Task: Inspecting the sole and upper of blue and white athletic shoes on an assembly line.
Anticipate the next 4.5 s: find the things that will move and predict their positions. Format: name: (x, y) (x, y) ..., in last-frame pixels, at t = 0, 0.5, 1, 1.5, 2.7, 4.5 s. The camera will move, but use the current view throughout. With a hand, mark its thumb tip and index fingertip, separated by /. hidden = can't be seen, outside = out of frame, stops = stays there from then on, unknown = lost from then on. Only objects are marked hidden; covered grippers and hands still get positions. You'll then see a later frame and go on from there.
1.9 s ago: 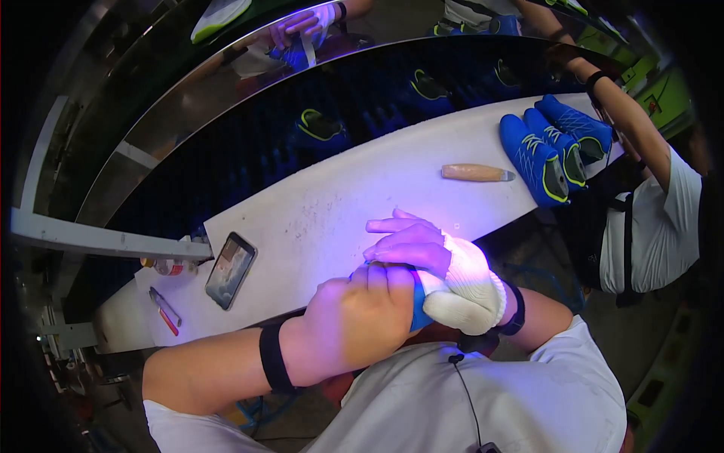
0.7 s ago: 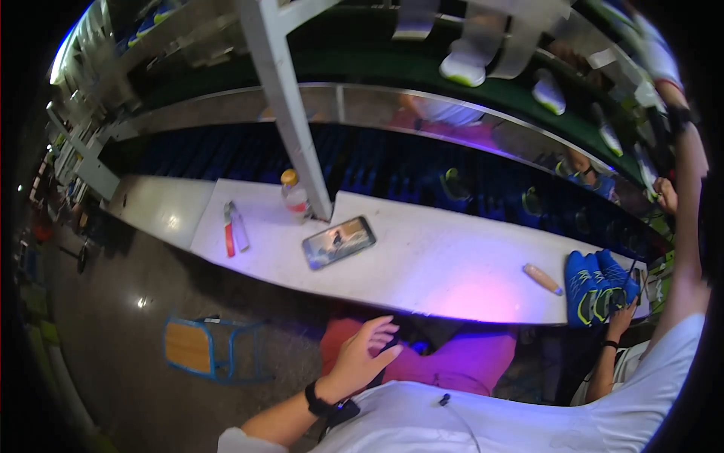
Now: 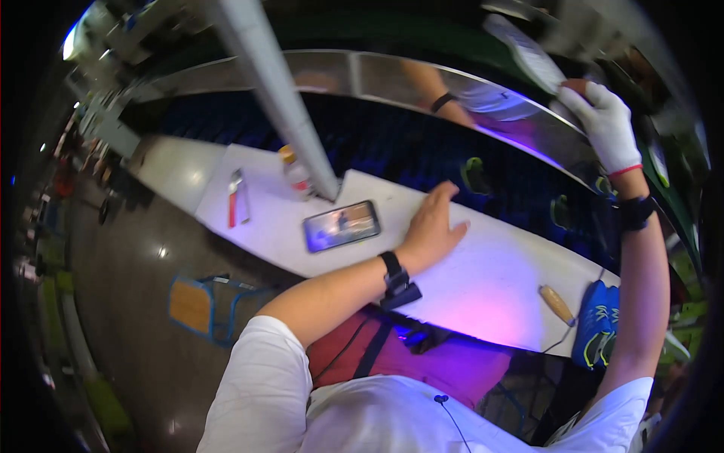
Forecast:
blue shoe upper: (476, 180) (461, 178) (454, 278) (463, 271) (455, 335) (384, 316)
white and lime shoe sole: (527, 54) (529, 56) (539, 59) (533, 343) (453, 379) (389, 347)
left hand: (462, 223)/(449, 190) (468, 162)/(455, 154) (441, 293)/(445, 258) (497, 292)/(485, 272) (438, 387)/(419, 362) (377, 356)/(363, 296)
right hand: (567, 92)/(566, 87) (563, 96)/(568, 88) (567, 92)/(576, 80) (558, 347)/(563, 333) (440, 384)/(473, 377) (394, 341)/(406, 336)

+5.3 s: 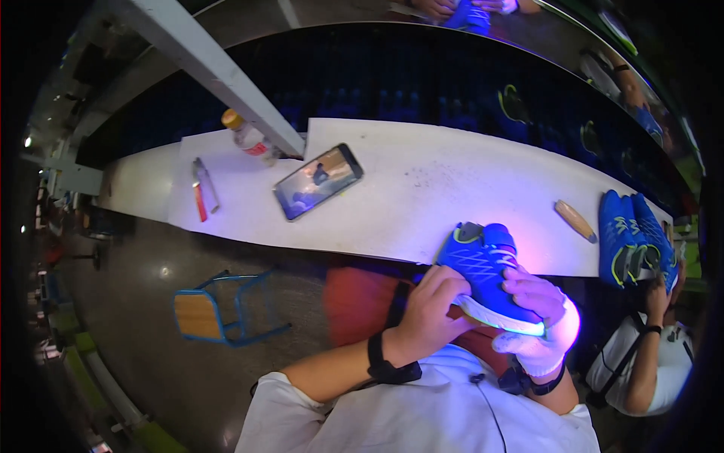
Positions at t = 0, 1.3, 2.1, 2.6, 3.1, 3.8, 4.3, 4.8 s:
blue shoe upper: (484, 270) (507, 256) (467, 233) (492, 216) (523, 317) hidden hidden hidden
white and lime shoe sole: (493, 316) (504, 282) (524, 229) (511, 177) (534, 325) hidden hidden hidden
left hand: (479, 315)/(468, 292) (483, 283)/(499, 249) (469, 277)/(455, 215) (493, 250)/(459, 196) (501, 308)/(526, 279) (426, 333)/(419, 275) (408, 309)/(386, 259) (403, 308)/(382, 266)
right hand: (480, 356)/(514, 296) (524, 295)/(530, 266) (565, 189)/(540, 193) (522, 179)/(505, 180) (528, 345)/(536, 277) unknown

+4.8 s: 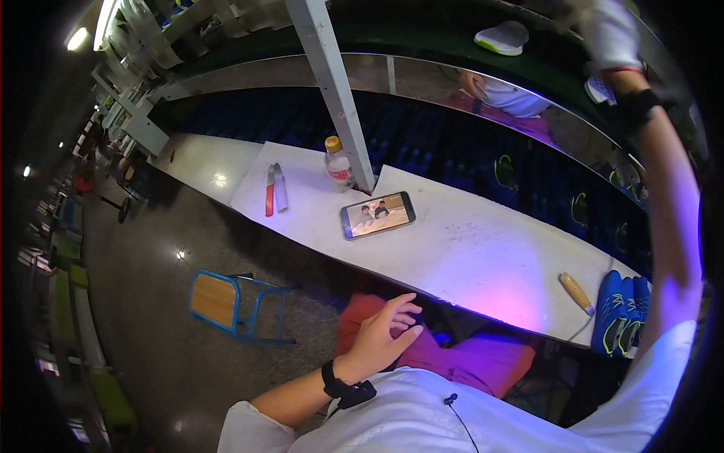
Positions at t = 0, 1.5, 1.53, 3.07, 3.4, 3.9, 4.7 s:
blue shoe upper: (506, 176) (481, 268) (480, 268) (505, 305) (505, 309) (498, 298) (433, 296)
white and lime shoe sole: (502, 39) (572, 80) (572, 79) (502, 340) (503, 344) (489, 329) (427, 323)
left hand: (420, 330)/(412, 293) (471, 254)/(472, 248) (468, 260)/(467, 249) (478, 350)/(466, 326) (476, 357)/(464, 325) (464, 324)/(459, 302) (412, 334)/(404, 278)
right hand: (555, 10)/outside (615, 116)/(615, 100) (614, 115)/(615, 98) (490, 353)/(513, 341) (480, 352)/(510, 344) (457, 340)/(486, 330) (435, 319)/(447, 315)

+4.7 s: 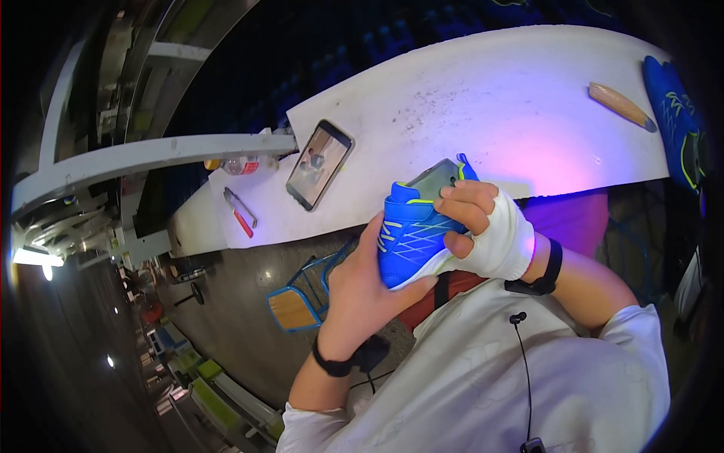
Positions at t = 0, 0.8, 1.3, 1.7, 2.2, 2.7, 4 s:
blue shoe upper: (419, 226) (525, 208) (538, 202) (532, 198) (520, 207) (573, 183) (459, 181)
white and lime shoe sole: (428, 268) (537, 258) (558, 257) (556, 263) (546, 278) (588, 229) (540, 162)
left hand: (426, 280)/(381, 218) outside (545, 276)/(522, 204) (536, 253)/(514, 227) (555, 278)/(520, 257) (545, 223)/(546, 206) (491, 231)/(452, 151)
right hand: (449, 240)/(457, 233) (549, 313)/(583, 222) (562, 307)/(593, 211) (532, 317)/(570, 238) (522, 329)/(558, 248) (634, 232)/(627, 203) (567, 111)/(534, 114)

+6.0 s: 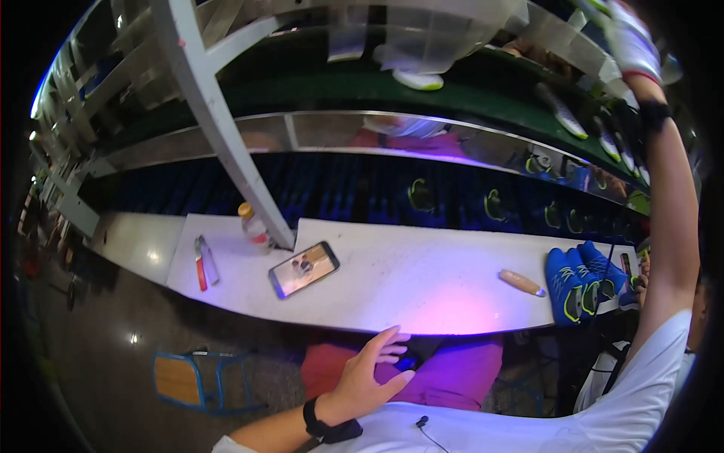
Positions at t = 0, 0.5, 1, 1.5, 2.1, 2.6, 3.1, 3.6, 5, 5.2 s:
blue shoe upper: (422, 200) (422, 200) (416, 197) (426, 282) (416, 287) (448, 302) (447, 317) (449, 325) (380, 330) (383, 331)
white and lime shoe sole: (416, 77) (400, 70) (415, 81) (414, 80) (515, 295) (493, 335) (441, 364) (425, 381) (361, 374) (367, 371)
left hand: (409, 377)/(394, 326) (402, 309)/(386, 275) (433, 196)/(399, 188) (419, 275)/(422, 268) (452, 299)/(436, 284) (460, 331)/(453, 308) (443, 373)/(420, 355) (434, 377)/(416, 357) (365, 381)/(342, 321) (369, 374)/(349, 318)

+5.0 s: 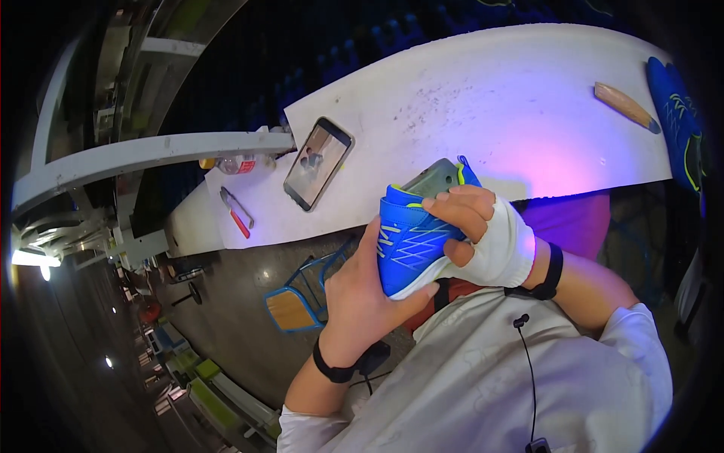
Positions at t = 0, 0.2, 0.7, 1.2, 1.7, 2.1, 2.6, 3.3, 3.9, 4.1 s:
blue shoe upper: (419, 232) (423, 233) (536, 210) (530, 205) (574, 189) (566, 179) (523, 189) (493, 138) (580, 262) (515, 210)
white and lime shoe sole: (425, 277) (430, 273) (560, 275) (553, 286) (587, 233) (567, 216) (585, 185) (510, 77) (600, 292) (513, 281)
left hand: (428, 292)/(377, 220) (428, 286)/(381, 217) (512, 260)/(518, 221) (542, 284)/(522, 271) (545, 238)/(543, 213) (537, 223)/(546, 177) (546, 248)/(516, 130) (529, 171)/(455, 123) (541, 262)/(560, 232) (482, 297)/(509, 217)
right hand: (448, 244)/(445, 227) (453, 246)/(463, 238) (539, 344)/(572, 251) (520, 321)/(553, 244) (622, 253)/(627, 215) (595, 229)/(603, 188) (546, 227)/(533, 102) (495, 72)/(483, 79) (586, 326)/(602, 241) (518, 284)/(549, 192)

